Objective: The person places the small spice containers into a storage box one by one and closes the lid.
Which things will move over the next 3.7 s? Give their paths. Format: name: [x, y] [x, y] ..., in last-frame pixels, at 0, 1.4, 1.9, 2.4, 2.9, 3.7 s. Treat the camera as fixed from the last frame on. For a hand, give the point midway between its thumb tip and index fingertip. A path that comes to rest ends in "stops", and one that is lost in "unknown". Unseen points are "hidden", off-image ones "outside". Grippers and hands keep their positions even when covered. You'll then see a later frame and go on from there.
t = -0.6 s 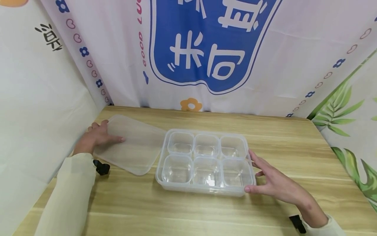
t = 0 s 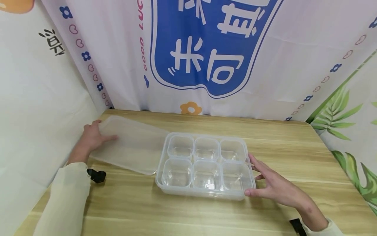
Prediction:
translucent plastic box lid: [128, 144] [125, 112] [146, 99] [174, 100] [199, 112] [207, 132]
left hand: [104, 127] [81, 105] [102, 97] [128, 102] [144, 107] [154, 128]
right hand: [242, 171] [241, 155] [227, 135] [225, 122] [234, 117] [247, 130]

